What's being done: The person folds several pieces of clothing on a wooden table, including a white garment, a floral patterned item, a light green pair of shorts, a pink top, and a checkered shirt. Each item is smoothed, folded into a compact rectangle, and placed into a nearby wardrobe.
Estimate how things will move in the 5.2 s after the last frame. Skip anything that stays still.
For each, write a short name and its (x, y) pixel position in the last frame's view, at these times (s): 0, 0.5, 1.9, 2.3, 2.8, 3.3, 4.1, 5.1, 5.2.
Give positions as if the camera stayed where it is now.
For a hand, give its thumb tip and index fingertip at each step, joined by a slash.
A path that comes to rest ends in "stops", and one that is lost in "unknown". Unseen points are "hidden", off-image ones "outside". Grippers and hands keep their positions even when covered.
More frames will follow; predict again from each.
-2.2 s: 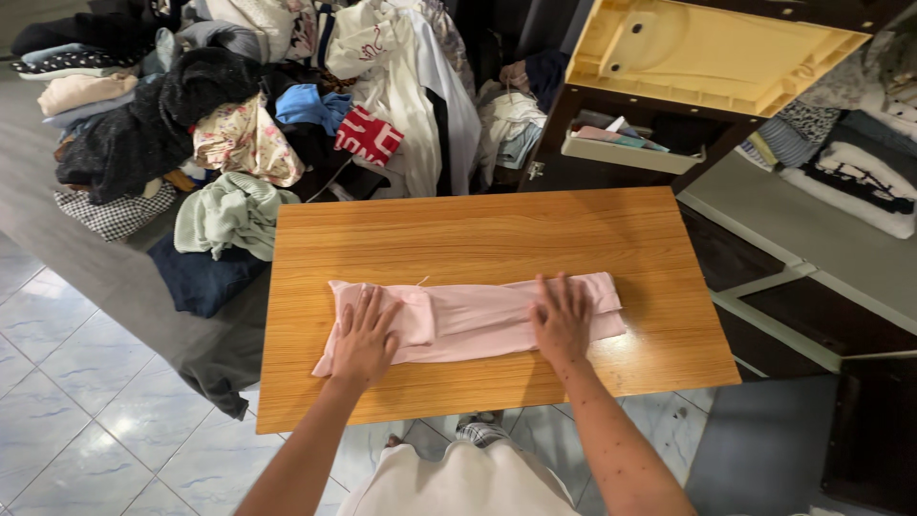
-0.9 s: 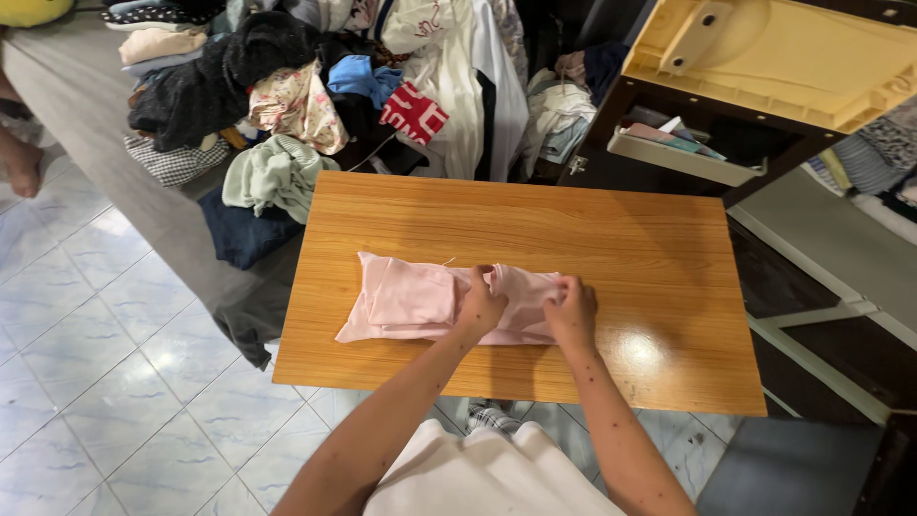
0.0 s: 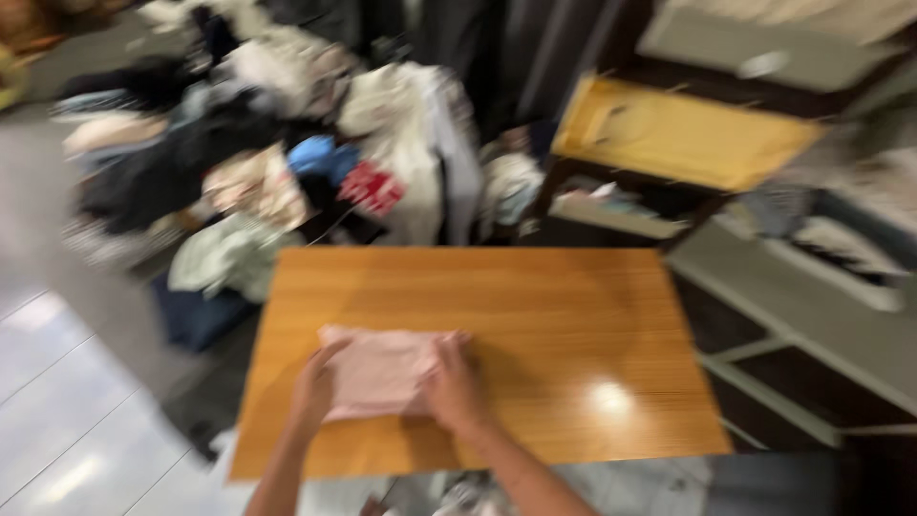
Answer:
pink top: (387, 373) (389, 372) (456, 410) (689, 431) (868, 364) (872, 247) (825, 130) (882, 130) (882, 130)
left hand: (330, 377)/(348, 345) (351, 363)/(358, 341) (447, 354)/(469, 365) (619, 389)/(634, 394) (777, 319)/(779, 330) (805, 222)/(789, 220) (743, 152)/(740, 135) (770, 193)/(765, 178) (749, 227)/(743, 215)
right hand: (426, 372)/(439, 335) (421, 363)/(433, 326) (457, 444)/(443, 426) (680, 433)/(651, 415) (845, 354)/(806, 338) (842, 260)/(818, 253) (798, 157)/(811, 146) (804, 191)/(803, 176) (788, 220)/(786, 208)

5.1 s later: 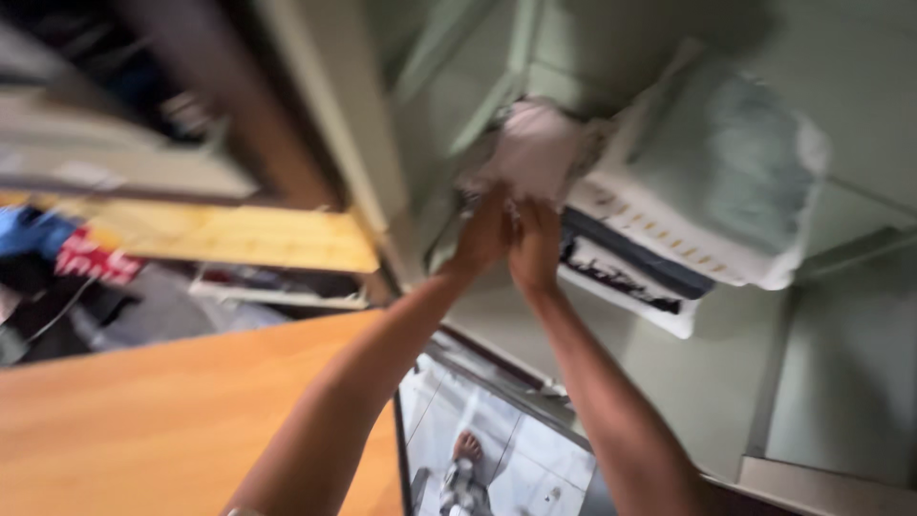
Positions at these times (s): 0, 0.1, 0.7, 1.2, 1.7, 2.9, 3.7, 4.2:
left hand: (516, 213)/(513, 193) (489, 261)/(489, 244) (175, 381)/(187, 363) outside/(3, 414) (10, 385)/(21, 370) (1, 342)/outside outside outside
right hand: (514, 220)/(513, 200) (483, 265)/(482, 250) (209, 377)/(201, 365) (21, 429)/(15, 422) outside/(6, 380) (36, 349)/(57, 342) outside outside/(39, 283)

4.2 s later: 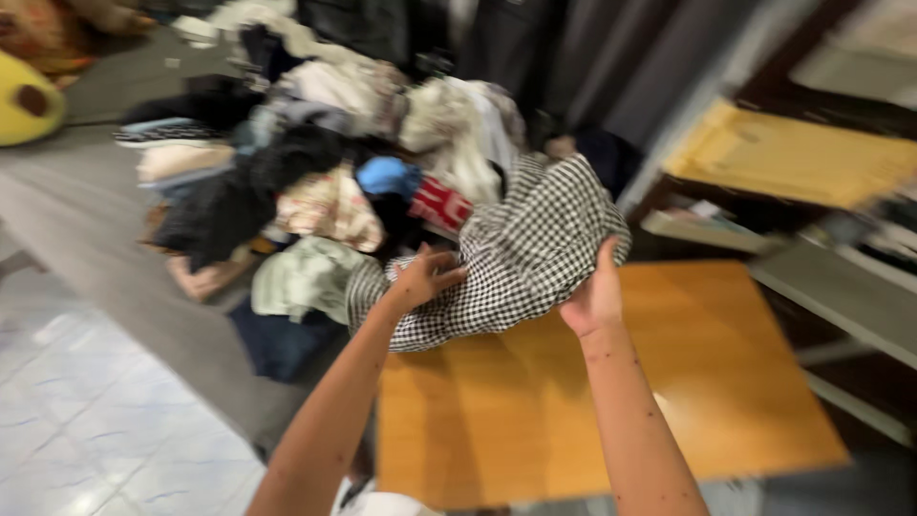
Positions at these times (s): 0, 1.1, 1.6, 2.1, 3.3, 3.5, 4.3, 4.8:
black and white checkered shirt: (504, 261) (566, 398) (553, 354) (573, 340) (574, 374) (576, 375) (552, 373) (568, 355)
left hand: (464, 277)/(450, 258) (496, 431)/(487, 387) (471, 346)/(466, 331) (503, 323)/(482, 290) (543, 448)/(536, 405) (539, 440)/(526, 395) (457, 288)/(417, 273) (455, 301)/(444, 283)
right hand: (612, 242)/(568, 230) (617, 402)/(582, 367) (656, 368)/(652, 348) (636, 307)/(649, 275) (622, 410)/(623, 376) (659, 400)/(668, 369) (625, 281)/(617, 279) (686, 313)/(687, 308)

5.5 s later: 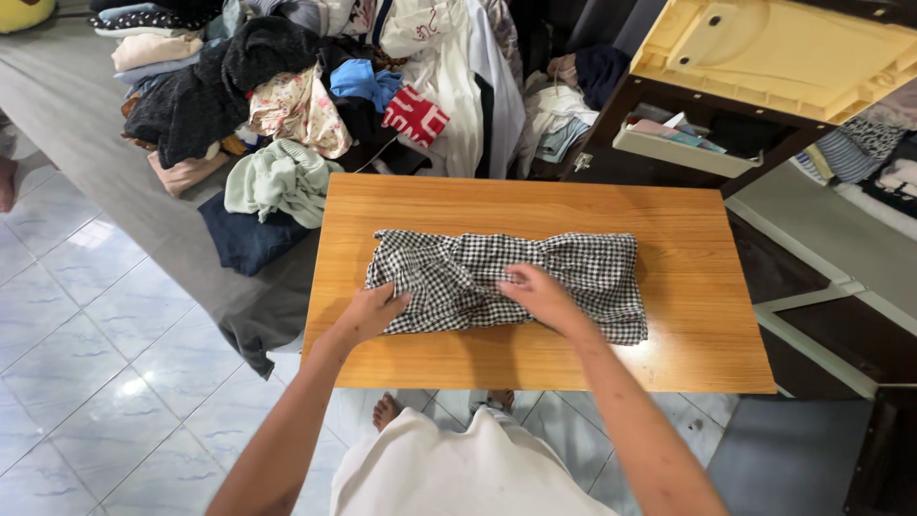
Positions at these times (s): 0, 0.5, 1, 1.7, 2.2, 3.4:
black and white checkered shirt: (502, 284) (503, 289) (501, 284) (519, 283) (484, 268) (424, 270)
left hand: (409, 298)/(388, 309) (395, 275)/(380, 259) (448, 291)/(445, 258) (584, 308)/(587, 275) (498, 224)/(520, 235) (425, 264)/(423, 234)
right hand: (502, 287)/(505, 271) (472, 284)/(483, 268) (516, 275)/(527, 248) (633, 284)/(637, 283) (536, 248)/(533, 238) (431, 272)/(438, 241)

